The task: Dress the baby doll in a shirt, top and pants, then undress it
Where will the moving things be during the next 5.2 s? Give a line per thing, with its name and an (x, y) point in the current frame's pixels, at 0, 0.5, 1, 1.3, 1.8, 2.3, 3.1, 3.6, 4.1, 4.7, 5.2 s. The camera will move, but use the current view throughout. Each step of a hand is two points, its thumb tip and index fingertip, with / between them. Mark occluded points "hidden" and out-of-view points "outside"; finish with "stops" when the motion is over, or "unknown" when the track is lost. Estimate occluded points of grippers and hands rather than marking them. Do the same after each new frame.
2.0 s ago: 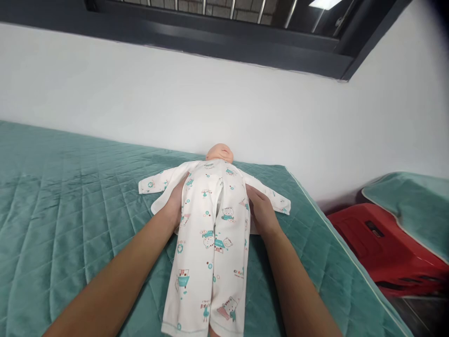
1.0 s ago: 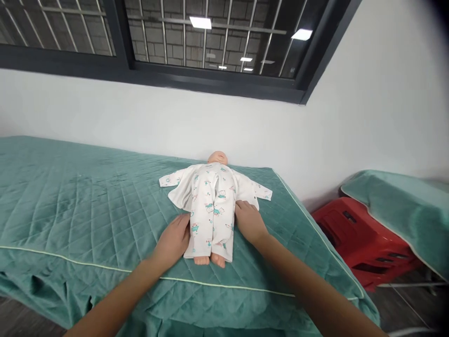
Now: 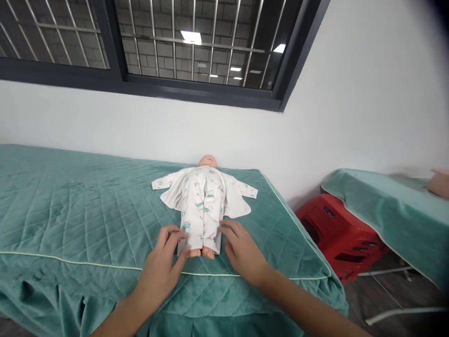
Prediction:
left hand: (187, 246)/(188, 239) (194, 250)/(196, 247) (187, 254)/(194, 255) (182, 249)/(189, 245) (186, 219)/(195, 208) (190, 217)/(196, 211) (182, 216)/(194, 211) (188, 220)/(199, 215) (190, 216)/(195, 217) (172, 193)/(167, 191) (164, 187)/(163, 192)
right hand: (229, 241)/(216, 232) (210, 253)/(205, 246) (213, 251)/(208, 252) (213, 263)/(205, 257) (228, 219)/(218, 212) (223, 214)/(218, 216) (231, 216)/(222, 217) (223, 221)/(217, 219) (224, 219)/(221, 217) (248, 204)/(251, 206) (230, 181)/(233, 185)

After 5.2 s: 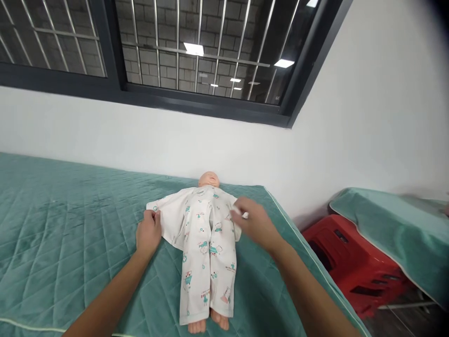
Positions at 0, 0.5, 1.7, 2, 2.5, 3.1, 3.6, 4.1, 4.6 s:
white printed baby shirt: (203, 198) (206, 199) (211, 223) stops
left hand: (159, 212)/(157, 216) (172, 199)/(172, 204) (209, 180)/(210, 184) (210, 184)/(211, 187) (209, 185)/(213, 184) (209, 187)/(213, 187) (207, 187)/(213, 188) (209, 186)/(211, 189) (206, 185)/(212, 185)
right hand: (237, 212)/(241, 217) (226, 200)/(229, 211) (216, 185)/(216, 189) (212, 185)/(211, 187) (209, 193)/(208, 187) (216, 188)/(212, 187) (220, 191)/(212, 191) (217, 191)/(210, 191) (214, 194)/(210, 189)

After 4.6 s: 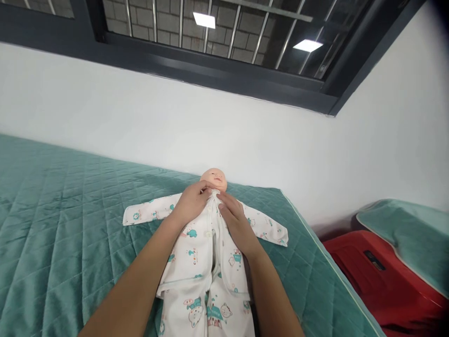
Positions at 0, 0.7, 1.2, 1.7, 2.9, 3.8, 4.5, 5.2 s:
left hand: (211, 189)/(219, 189) (212, 189)/(219, 192) (215, 192)/(219, 194) (216, 193)/(223, 193) (210, 204)/(212, 209) (218, 213)/(218, 213) (217, 213)/(216, 213) (215, 215)/(212, 212)
right hand: (221, 205)/(216, 195) (230, 201)/(226, 197) (224, 202)/(217, 198) (222, 202)/(216, 195) (218, 219)/(226, 225) (221, 216)/(222, 219) (222, 217)/(222, 222) (216, 219)/(215, 214)

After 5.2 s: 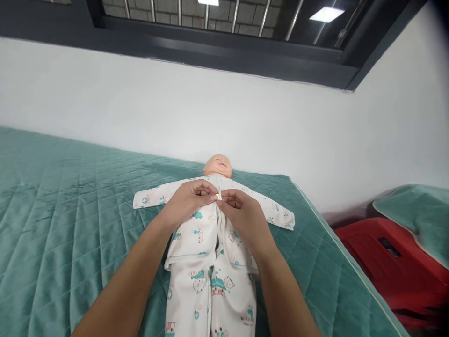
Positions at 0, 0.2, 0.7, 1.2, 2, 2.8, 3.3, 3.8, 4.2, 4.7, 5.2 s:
left hand: (218, 196)/(216, 194) (220, 197)/(214, 193) (219, 196)/(218, 193) (216, 193)/(215, 193) (218, 219)/(209, 221) (219, 219)/(212, 219) (212, 225)/(213, 222) (206, 222)/(213, 218) (212, 233)/(214, 216) (217, 222)/(212, 225) (194, 179)/(195, 180)
right hand: (219, 200)/(219, 197) (216, 203)/(218, 198) (215, 206)/(214, 196) (222, 211)/(223, 208) (219, 211)/(230, 226) (220, 201)/(221, 223) (221, 199)/(223, 218) (219, 201)/(224, 218) (224, 199)/(227, 217) (238, 188)/(235, 202) (230, 195)/(229, 191)

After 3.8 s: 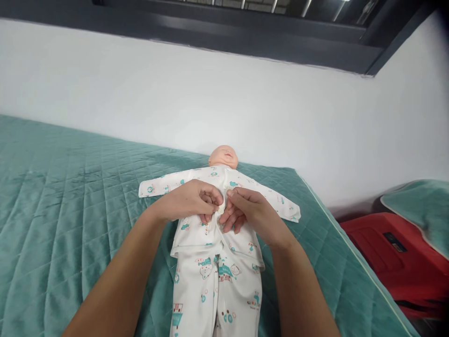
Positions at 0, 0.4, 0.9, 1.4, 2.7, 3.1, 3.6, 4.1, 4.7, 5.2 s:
white printed baby shirt: (219, 211) (220, 210) (219, 210) (219, 209) (219, 204) (218, 204) (219, 204) (218, 204) (218, 237) (218, 237)
white printed baby pants: (217, 293) (217, 293) (217, 293) (217, 293) (217, 293) (217, 293) (217, 293) (217, 293) (217, 293) (208, 289)
baby doll: (218, 229) (218, 229) (218, 229) (218, 229) (217, 228) (216, 228) (216, 228) (215, 227) (215, 263) (215, 263)
left hand: (213, 211)/(220, 208) (220, 221)/(221, 206) (224, 211)/(218, 215) (200, 168)/(201, 170) (143, 194)/(146, 181) (145, 194)/(148, 180) (139, 187)/(145, 177) (135, 192)/(143, 181) (137, 313)/(150, 287) outside
right hand: (227, 190)/(231, 207) (232, 188)/(234, 207) (246, 178)/(242, 192) (237, 185)/(235, 182) (302, 216)/(297, 207) (291, 217)/(289, 203) (292, 211)/(294, 196) (292, 213)/(290, 202) outside outside

